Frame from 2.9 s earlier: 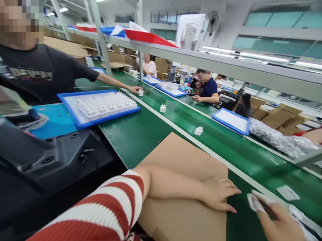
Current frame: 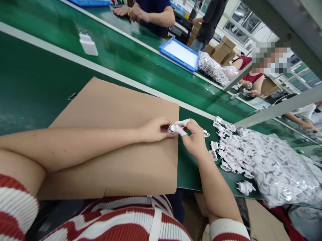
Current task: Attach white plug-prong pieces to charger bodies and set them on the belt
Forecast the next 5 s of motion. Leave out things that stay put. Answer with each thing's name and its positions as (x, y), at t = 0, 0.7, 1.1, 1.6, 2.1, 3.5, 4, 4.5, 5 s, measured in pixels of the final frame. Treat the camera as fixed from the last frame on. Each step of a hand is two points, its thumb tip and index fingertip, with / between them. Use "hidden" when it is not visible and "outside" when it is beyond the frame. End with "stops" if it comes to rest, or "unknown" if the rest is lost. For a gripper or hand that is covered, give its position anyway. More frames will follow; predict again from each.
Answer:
white charger body: (172, 129) (172, 129) (173, 129) (173, 130) (181, 132) (176, 143) (176, 127) (177, 130) (171, 129)
white plug-prong piece: (177, 129) (175, 128) (176, 128) (175, 122) (184, 120) (188, 145) (191, 130) (197, 127) (189, 127)
left hand: (176, 136)/(174, 129) (173, 135)/(173, 129) (170, 132)/(171, 125) (175, 131)/(176, 129) (176, 140)/(181, 122) (177, 147)/(175, 146) (179, 133)/(181, 129) (177, 135)/(180, 128) (166, 132)/(174, 131)
right hand: (178, 127)/(175, 127) (181, 130)/(177, 132) (178, 129)/(177, 132) (172, 135)/(183, 117) (182, 138)/(188, 123) (181, 146)/(185, 138) (191, 131)/(192, 127) (196, 127)/(196, 125) (188, 128)/(188, 124)

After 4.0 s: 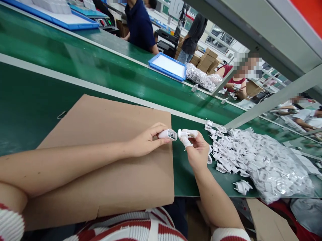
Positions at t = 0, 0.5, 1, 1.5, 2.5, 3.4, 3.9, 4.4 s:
white charger body: (168, 135) (168, 138) (163, 137) (166, 142) (162, 143) (162, 142) (163, 142) (165, 144)
white plug-prong piece: (182, 136) (187, 133) (181, 133) (186, 129) (167, 140) stops
left hand: (170, 140)/(173, 135) (169, 142)/(172, 135) (159, 140)/(167, 139) (160, 141)/(173, 140) (165, 148)/(165, 142) (165, 147)/(165, 143) (165, 147)/(164, 144) (162, 144)/(165, 140)
right hand: (182, 137)/(182, 133) (186, 132)/(186, 130) (180, 134)/(180, 130) (185, 131)/(185, 127) (171, 140)/(167, 138) (170, 143)/(167, 145) (170, 142)/(167, 143) (163, 144)/(170, 129)

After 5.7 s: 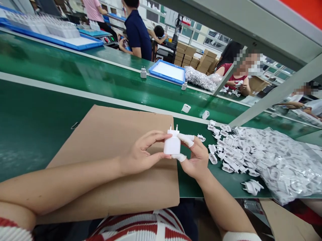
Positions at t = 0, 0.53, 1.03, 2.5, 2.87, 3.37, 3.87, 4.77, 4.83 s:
white charger body: (172, 145) (168, 137) (155, 102) (173, 125) (177, 130) (120, 119) stops
white plug-prong piece: (173, 133) (169, 127) (155, 96) (190, 131) (194, 132) (189, 134) (185, 135) (170, 144) (167, 144)
white charger body: (186, 108) (186, 108) (186, 108) (186, 108) (186, 108) (186, 108) (138, 96) (162, 147) (161, 147)
small green circuit board: hidden hidden hidden hidden (177, 127) (120, 117) stops
left hand: (169, 155)/(172, 137) (169, 137)/(166, 121) (159, 106)/(156, 96) (168, 120)/(178, 119) (180, 134)/(178, 124) (124, 121)/(122, 115) (142, 98)/(139, 93) (167, 151)/(166, 146) (167, 151)/(166, 146)
right hand: (174, 152)/(177, 136) (172, 144)/(177, 126) (200, 141)/(198, 134) (189, 132)/(190, 128) (193, 132)/(194, 124) (188, 133)/(186, 130) (185, 134)/(184, 132) (173, 143)/(169, 143) (172, 145)/(167, 144)

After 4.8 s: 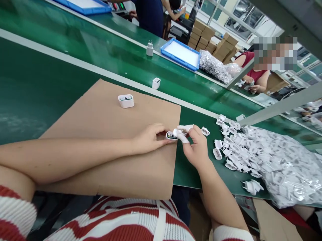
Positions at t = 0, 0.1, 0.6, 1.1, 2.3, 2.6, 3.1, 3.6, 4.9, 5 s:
white plug-prong piece: (178, 133) (174, 133) (169, 133) (170, 134) (98, 43) stops
white charger body: (171, 136) (168, 134) (156, 130) (159, 135) (101, 53) stops
white charger body: (156, 83) (156, 83) (156, 83) (156, 83) (128, 61) (166, 107) (172, 130) (170, 130) (171, 131) (173, 129)
white plug-prong piece: (205, 131) (205, 131) (205, 131) (205, 131) (196, 128) (198, 126) (188, 125) (174, 129) (175, 129) (176, 127)
left hand: (173, 140)/(172, 135) (174, 140)/(172, 135) (173, 140)/(172, 135) (173, 140)/(170, 137) (146, 67)/(137, 61) (167, 111)/(169, 100) (175, 135)/(173, 131) (176, 137)/(172, 132) (177, 138)/(174, 135) (177, 134)/(174, 131)
right hand: (182, 133)/(177, 132) (181, 135)/(175, 133) (179, 136)/(172, 136) (176, 136)/(173, 138) (193, 128)/(194, 125) (198, 127)/(195, 122) (188, 126)/(187, 123) (179, 131)/(175, 127) (176, 130)/(173, 127) (177, 129)/(181, 115)

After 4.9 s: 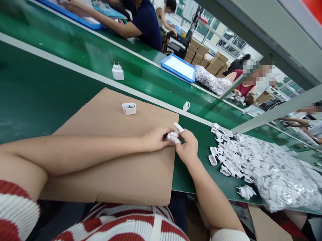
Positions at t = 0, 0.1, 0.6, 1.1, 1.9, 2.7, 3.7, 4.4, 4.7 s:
white charger body: (171, 137) (174, 136) (175, 92) (116, 69) stops
white plug-prong piece: (174, 135) (178, 134) (176, 87) (114, 63) stops
white charger body: (186, 106) (186, 106) (186, 106) (182, 100) (173, 132) (165, 132) (166, 133) (172, 92) (162, 91)
white plug-prong piece: hidden hidden hidden (213, 134) (183, 136) (169, 131) (169, 131) (174, 88) (164, 86)
left hand: (175, 144)/(172, 141) (175, 140)/(173, 138) (168, 94)/(160, 90) (179, 101)/(174, 100) (172, 139)/(172, 133) (172, 138)/(171, 136) (172, 138)/(169, 136) (168, 99)/(166, 91) (156, 98)/(154, 83)
right hand: (174, 136)/(172, 133) (176, 135)/(179, 123) (210, 137)/(210, 133) (208, 131)/(205, 128) (180, 136)/(180, 131) (178, 135)/(171, 133) (177, 133)/(173, 135) (180, 128)/(180, 120) (183, 127)/(180, 134)

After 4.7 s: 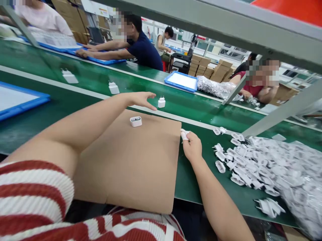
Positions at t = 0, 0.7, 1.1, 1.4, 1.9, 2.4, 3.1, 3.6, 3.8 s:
white charger body: (136, 121) (160, 134) (159, 140) (159, 142) (160, 144) (160, 144) (161, 147) (157, 141) (158, 141)
small green circuit board: (135, 119) (162, 134) (163, 141) (161, 143) (161, 144) (164, 145) (168, 148) (168, 143) (167, 145)
left hand: (157, 111)/(155, 99) (165, 141)/(162, 129) (164, 146)/(162, 135) (164, 148)/(162, 136) (164, 149)/(161, 137) (164, 149)/(165, 137) (165, 152)/(167, 140) (164, 150)/(162, 135) (164, 150)/(163, 135)
right hand: (182, 134)/(180, 141) (167, 141)/(169, 135) (167, 141)/(166, 141) (167, 143)/(165, 141) (167, 143)/(166, 141) (167, 145)/(164, 142) (172, 147)/(172, 151) (176, 143)/(171, 143) (175, 143)/(170, 143)

